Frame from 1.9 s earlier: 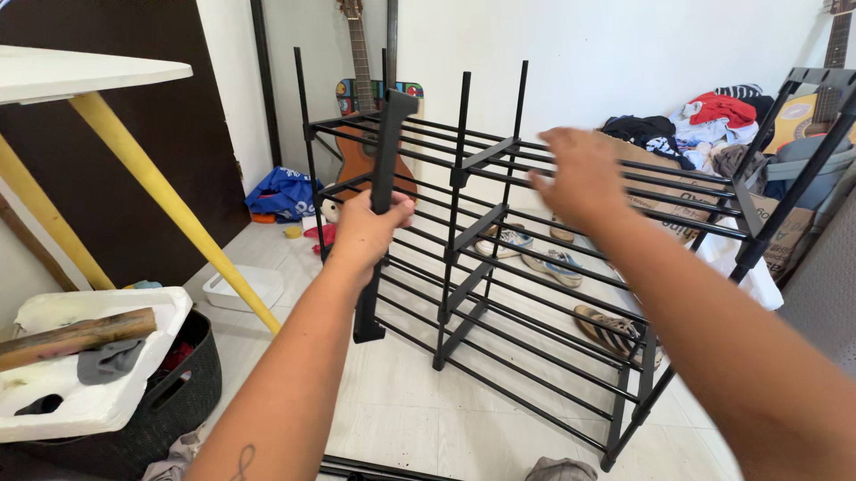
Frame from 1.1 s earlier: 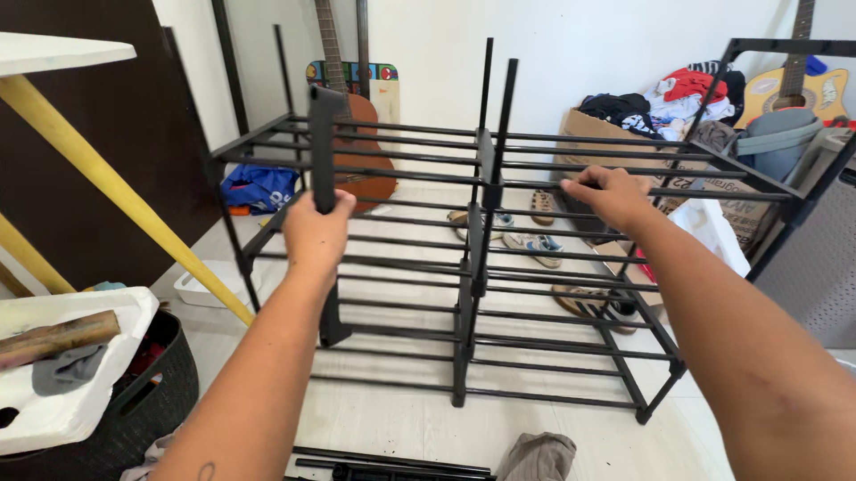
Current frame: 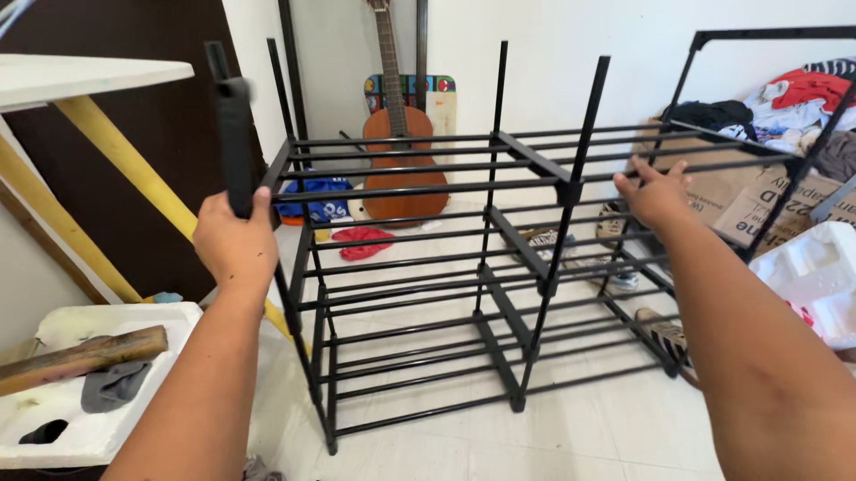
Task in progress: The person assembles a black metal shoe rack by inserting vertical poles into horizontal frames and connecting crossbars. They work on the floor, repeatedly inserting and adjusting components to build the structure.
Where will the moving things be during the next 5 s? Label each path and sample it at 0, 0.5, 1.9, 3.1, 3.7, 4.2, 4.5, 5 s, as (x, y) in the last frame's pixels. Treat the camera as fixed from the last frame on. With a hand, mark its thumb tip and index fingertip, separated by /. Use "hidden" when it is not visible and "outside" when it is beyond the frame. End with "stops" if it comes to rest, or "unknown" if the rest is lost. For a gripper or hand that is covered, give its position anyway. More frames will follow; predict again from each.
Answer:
black metal shoe rack: (508, 254) (508, 253) (515, 310) (561, 340) stops
black plastic connector bar: (241, 207) (261, 200) (461, 273) (519, 174) (582, 65) (587, 52) (585, 52) (575, 77)
left hand: (265, 191)/(251, 203) (288, 199)/(276, 205) (473, 285)/(480, 245) (567, 226)/(511, 194) (621, 94)/(636, 62) (523, 78)/(495, 68) (493, 87)/(461, 60) (429, 133)/(425, 82)
right hand: (614, 178)/(635, 158) (480, 252)/(533, 206) (453, 273)/(458, 210) (651, 351)/(634, 282) outside outside/(794, 21) (852, 13)/(785, 30) outside/(800, 23)

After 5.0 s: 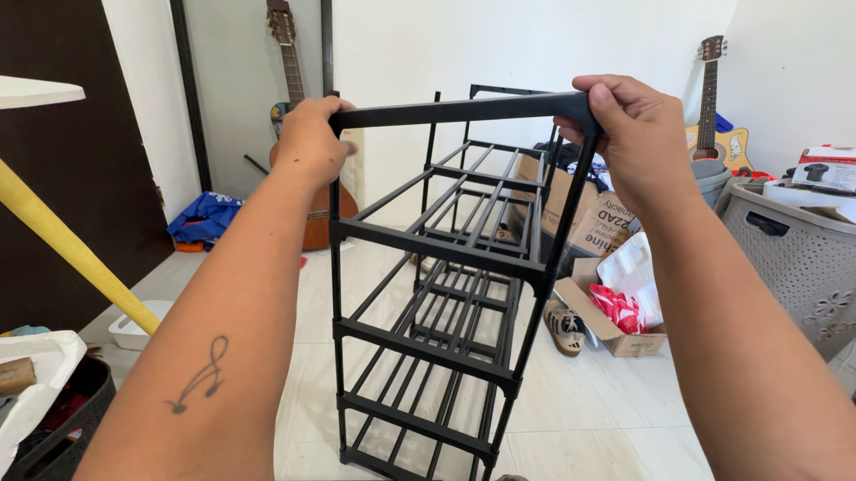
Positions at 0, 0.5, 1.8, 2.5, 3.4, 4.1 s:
black metal shoe rack: (452, 287) (458, 281) (449, 272) (456, 276) (462, 269) (462, 269)
black plastic connector bar: (459, 111) (462, 90) (468, 86) (473, 91) (460, 101) (481, 118)
left hand: (355, 149)/(351, 109) (312, 77)/(323, 63) (318, 68)/(320, 51) (337, 71)/(350, 66) (328, 46)/(335, 46) (405, 58)/(381, 64)
right hand: (597, 89)/(576, 87) (604, 89)/(586, 90) (613, 77)/(594, 91) (609, 90)/(590, 97) (568, 57)/(566, 66) (558, 58)/(562, 61)

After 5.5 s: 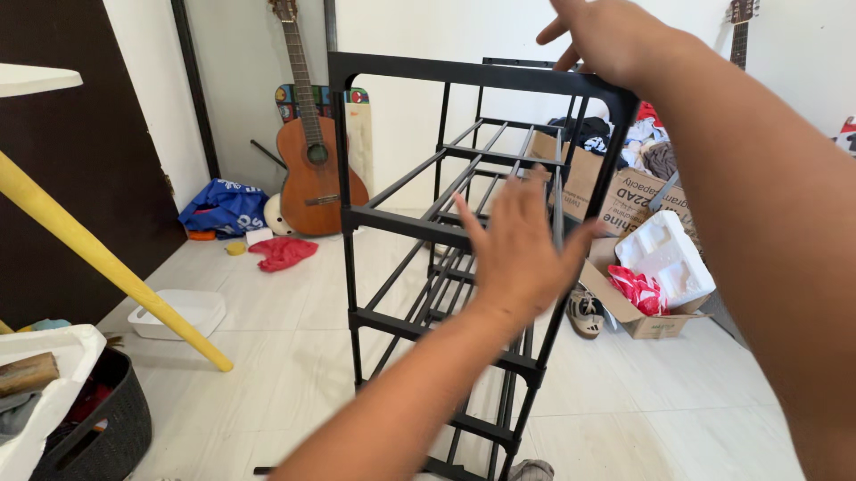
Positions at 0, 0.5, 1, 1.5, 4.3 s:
black metal shoe rack: (468, 261) (435, 266) (415, 263) (422, 268) (418, 326)
black plastic connector bar: (479, 75) (95, 51) stops
left hand: (599, 225)/(531, 171) (494, 240)/(491, 240) (321, 247)/(313, 244) (223, 255)/(230, 241) (418, 446)/(410, 458)
right hand: outside/(552, 32) (558, 153)/(556, 130) (471, 236)/(471, 182) (458, 235)/(461, 185) (409, 294)/(416, 243)

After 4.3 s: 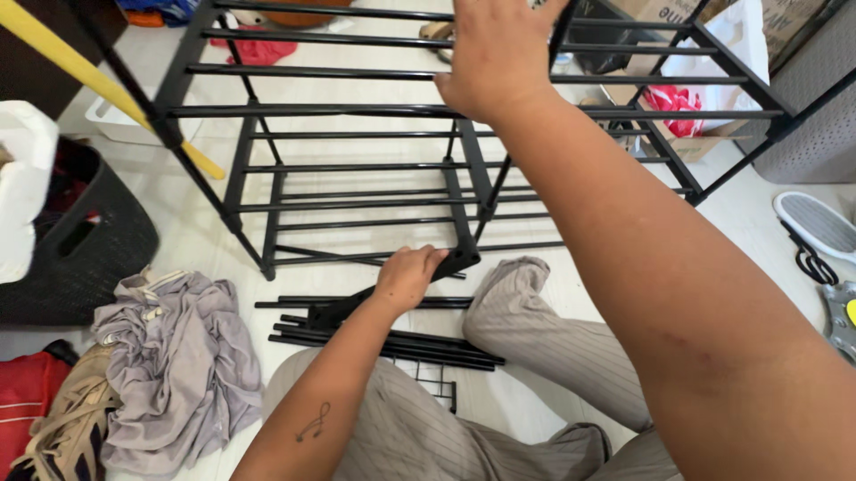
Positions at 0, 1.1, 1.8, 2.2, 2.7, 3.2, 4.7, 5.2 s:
black metal shoe rack: (455, 120) (481, 73) (510, 64) (513, 57) (535, 26) (567, 17) stops
black plastic connector bar: (388, 290) (398, 215) outside outside outside hidden outside hidden
left hand: (444, 250)/(433, 262) (437, 136)/(447, 163) outside outside outside outside outside outside
right hand: (446, 74)/outside (452, 76)/outside (451, 40)/(446, 14) outside outside outside outside outside

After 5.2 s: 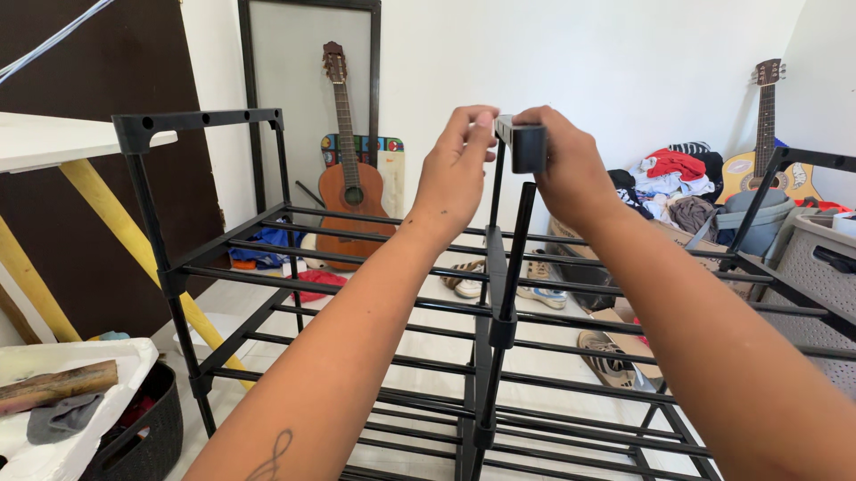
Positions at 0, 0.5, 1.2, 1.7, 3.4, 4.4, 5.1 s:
black plastic connector bar: (514, 134) (518, 135) (518, 140) (513, 140) (523, 132) (520, 145) (525, 119)
left hand: (486, 116)/(498, 120) (536, 210)/(516, 177) (534, 212)/(509, 141) (536, 211)/(504, 147) (540, 141)/(532, 150) (554, 174)/(527, 156) (541, 135)/(531, 156)
right hand: (530, 144)/(521, 122) (536, 157)/(526, 127) (534, 164)/(524, 131) (527, 159)/(518, 135) outside/(545, 16) (505, 101)/(500, 140) (530, 28)/(553, 20)

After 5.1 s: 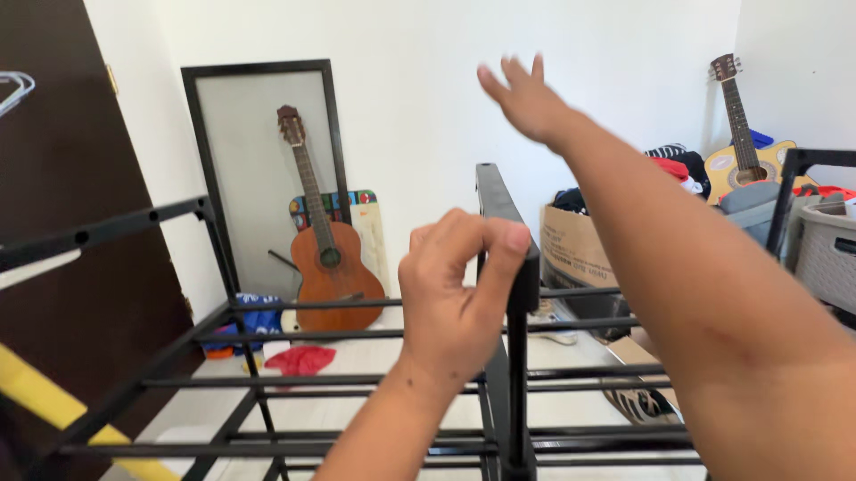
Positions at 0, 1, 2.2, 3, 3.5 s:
black metal shoe rack: (502, 401) (502, 401) (508, 444) (527, 422) (510, 421)
black plastic connector bar: (499, 207) (521, 209) (505, 230) (527, 191) hidden
left hand: (524, 231)/(515, 252) (554, 212)/(534, 241) (409, 338)/(396, 329) (524, 414)/(448, 346) (519, 456)/(496, 383)
right hand: (486, 73)/(509, 59) (447, 197)/(418, 165) (401, 228)/(416, 207) (517, 223)/(548, 214) (530, 428)/(531, 396)

